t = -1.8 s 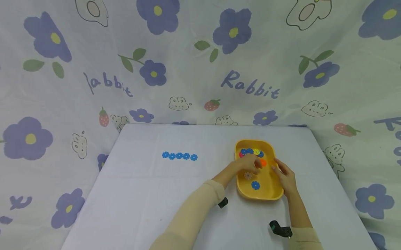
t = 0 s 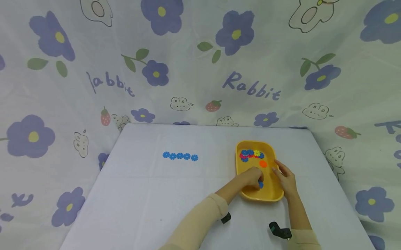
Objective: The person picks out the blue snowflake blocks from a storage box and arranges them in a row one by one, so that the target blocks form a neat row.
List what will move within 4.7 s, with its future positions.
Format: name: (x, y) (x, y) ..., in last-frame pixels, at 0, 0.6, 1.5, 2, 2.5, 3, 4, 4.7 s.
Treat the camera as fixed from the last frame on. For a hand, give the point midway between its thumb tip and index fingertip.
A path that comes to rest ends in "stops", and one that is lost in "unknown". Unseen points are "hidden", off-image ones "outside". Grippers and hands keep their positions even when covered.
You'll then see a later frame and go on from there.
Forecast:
blue snowflake block: (261, 185) (265, 174) (225, 151) (208, 153) (207, 156) (204, 157) (203, 160) (202, 159)
left hand: (260, 188) (265, 178) (223, 153) (206, 155) (205, 158) (202, 159) (199, 161) (199, 161)

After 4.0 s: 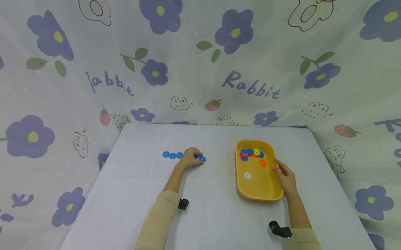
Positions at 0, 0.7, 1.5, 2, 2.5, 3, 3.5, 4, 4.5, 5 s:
left hand: (199, 161) (199, 161) (196, 160) (197, 160) (198, 159) (197, 159) (196, 159) (211, 156) (242, 157) (254, 157)

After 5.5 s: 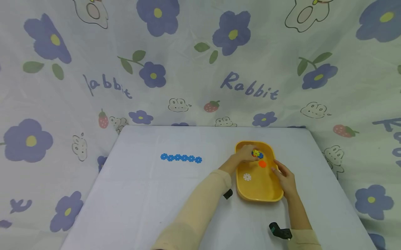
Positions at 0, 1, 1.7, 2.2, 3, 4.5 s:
blue snowflake block: (252, 156) (256, 162) (260, 168) (261, 170) (263, 167) (209, 157)
left hand: (258, 156) (251, 163) (259, 171) (259, 174) (264, 169) (208, 158)

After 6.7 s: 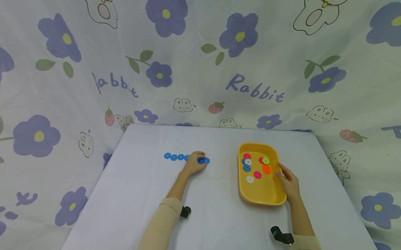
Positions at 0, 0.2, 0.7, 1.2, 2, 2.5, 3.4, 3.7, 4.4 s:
white snowflake block: (248, 162) (248, 162) (248, 162) (248, 162) (248, 162) (252, 163) (258, 166) (260, 168) (263, 173)
left hand: (202, 162) (203, 162) (203, 162) (219, 158) (253, 163) (257, 167) stops

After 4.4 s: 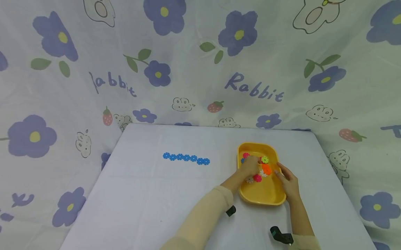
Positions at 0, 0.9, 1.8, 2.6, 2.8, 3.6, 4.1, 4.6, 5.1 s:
blue snowflake block: (243, 161) hidden (262, 172) (262, 175) (262, 176) (263, 175) (266, 174) (269, 177) (272, 180)
pink snowflake block: (246, 156) (260, 166) (263, 169) (264, 171) (264, 172) (266, 171) stops
white snowflake block: (263, 173) (265, 174) (265, 174) (269, 180) (267, 186) stops
orange snowflake block: (267, 169) (267, 169) (267, 169) (269, 176) stops
left hand: (257, 169) (260, 170) (258, 169) (261, 177) (260, 175) (260, 177) (263, 172) (267, 180) (265, 180)

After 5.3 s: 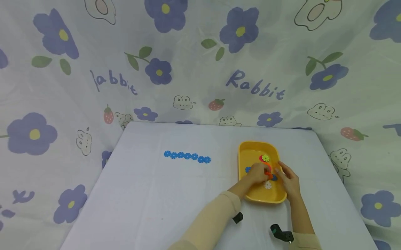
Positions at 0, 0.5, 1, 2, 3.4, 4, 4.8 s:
blue snowflake block: (274, 178) (275, 173) (268, 170) (269, 168) (254, 155) (220, 155) (213, 158)
left hand: (268, 178) (269, 174) (270, 175) (270, 170) (255, 157) (219, 156) (213, 160)

